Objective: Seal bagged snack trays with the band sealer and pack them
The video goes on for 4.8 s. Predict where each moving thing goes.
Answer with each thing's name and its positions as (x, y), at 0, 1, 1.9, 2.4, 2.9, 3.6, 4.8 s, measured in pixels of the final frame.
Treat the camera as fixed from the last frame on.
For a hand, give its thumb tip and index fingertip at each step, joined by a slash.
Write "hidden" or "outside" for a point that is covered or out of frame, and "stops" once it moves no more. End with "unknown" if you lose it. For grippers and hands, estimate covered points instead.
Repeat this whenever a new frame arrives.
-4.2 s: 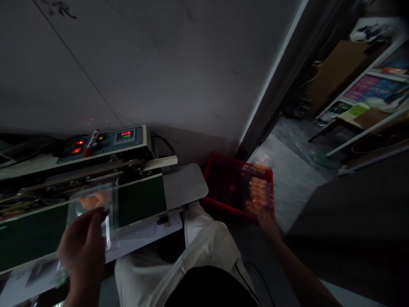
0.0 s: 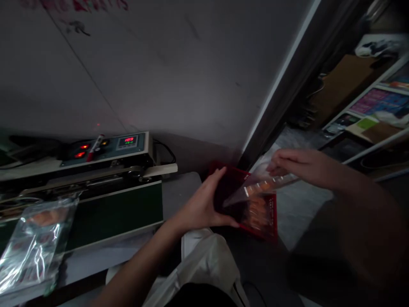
clear bagged snack tray: (262, 188) (125, 223) (117, 226) (80, 225) stops
clear bagged snack tray: hidden hidden hidden hidden (257, 191) (178, 201) (153, 214)
left hand: (238, 232)/(228, 173) (149, 185)/(148, 190) (138, 184)/(135, 187) unknown
right hand: (272, 159)/(274, 168) (177, 183)/(178, 171) (165, 182)/(168, 172) (242, 192)/(243, 181) (269, 186)/(266, 189) (180, 176)/(185, 165) (158, 184)/(160, 173)

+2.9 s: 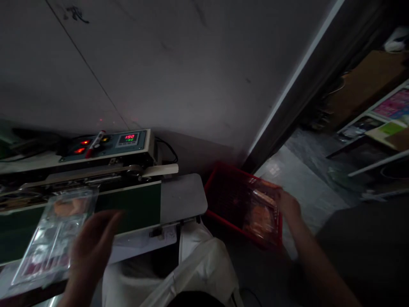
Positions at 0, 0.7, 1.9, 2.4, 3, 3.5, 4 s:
clear bagged snack tray: (262, 196) (177, 202) (152, 214) (98, 224) stops
clear bagged snack tray: hidden hidden hidden (262, 214) (274, 192) (143, 225) (139, 227)
left hand: (121, 214)/(119, 213) (156, 191)/(159, 188) (127, 184)/(125, 188) unknown
right hand: (276, 192)/(273, 196) (180, 178)/(187, 165) (158, 184)/(161, 172) (248, 203)/(246, 192) (278, 182)/(280, 186) (191, 177)/(192, 172) (181, 183)/(181, 174)

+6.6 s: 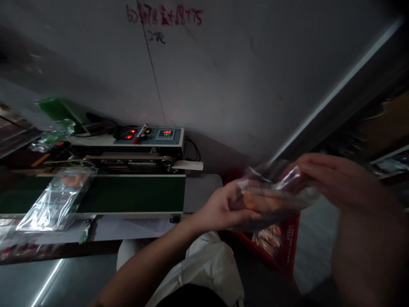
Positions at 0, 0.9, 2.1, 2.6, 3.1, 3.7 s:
clear bagged snack tray: (272, 196) (178, 200) (138, 189) stops
clear bagged snack tray: hidden hidden hidden (270, 226) (293, 212) (190, 202)
left hand: (263, 221)/(257, 183) (176, 173)/(176, 178) unknown
right hand: (302, 158)/(302, 168) (203, 176)/(205, 171) (253, 200)/(253, 194) (269, 223)/(270, 223) unknown

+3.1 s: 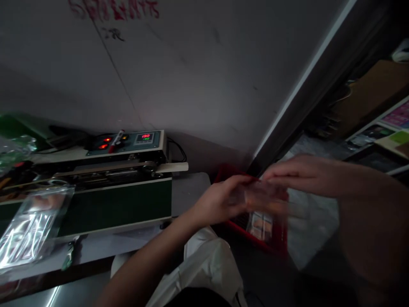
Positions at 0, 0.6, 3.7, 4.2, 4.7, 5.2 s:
clear bagged snack tray: (272, 201) (178, 206) hidden hidden hidden hidden
clear bagged snack tray: (261, 225) (261, 225) (277, 196) (202, 216) (173, 207) (172, 208)
left hand: (250, 213)/(245, 181) (159, 180)/(160, 186) (166, 210)/(166, 206) (206, 193)/(201, 180) (160, 180)/(160, 185) (161, 176)/(160, 182)

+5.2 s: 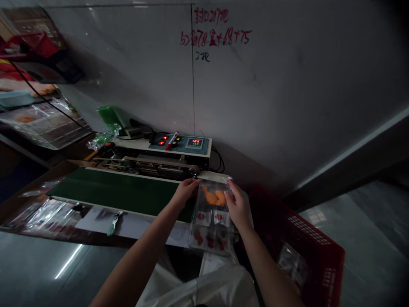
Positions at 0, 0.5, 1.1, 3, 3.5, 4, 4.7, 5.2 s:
clear bagged snack tray: (212, 217) (209, 215) (189, 210) (64, 207) (64, 207) hidden hidden hidden
clear bagged snack tray: (292, 267) (292, 267) (292, 267) hidden hidden hidden (231, 230) (217, 225)
left hand: (203, 180)/(199, 184) (200, 179)/(197, 181) (183, 176)/(181, 178) (110, 255)/(109, 253) (154, 235)/(156, 233) (244, 237)/(243, 226) (231, 232)/(222, 204) (201, 190)/(198, 194)
right hand: (226, 192)/(226, 181) (225, 188)/(228, 181) (206, 183)/(213, 177) unknown

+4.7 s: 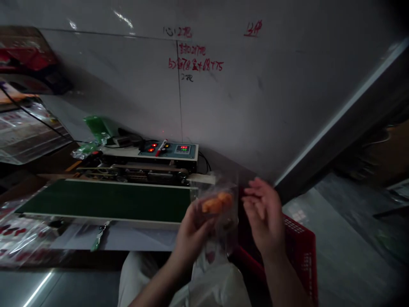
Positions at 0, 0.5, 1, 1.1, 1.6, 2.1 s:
clear bagged snack tray: (217, 217) (206, 216) (206, 213) (204, 209) (193, 207) (173, 208)
left hand: (217, 219)/(209, 199) (190, 190)/(187, 194) (193, 185)/(190, 189) (193, 183)/(190, 187) (184, 181)/(182, 185) (165, 180)/(164, 185)
right hand: (239, 203)/(247, 180) (215, 193)/(221, 181) (218, 190)/(218, 183) (217, 188)/(218, 181) (208, 185)/(210, 179) (191, 182)/(196, 181)

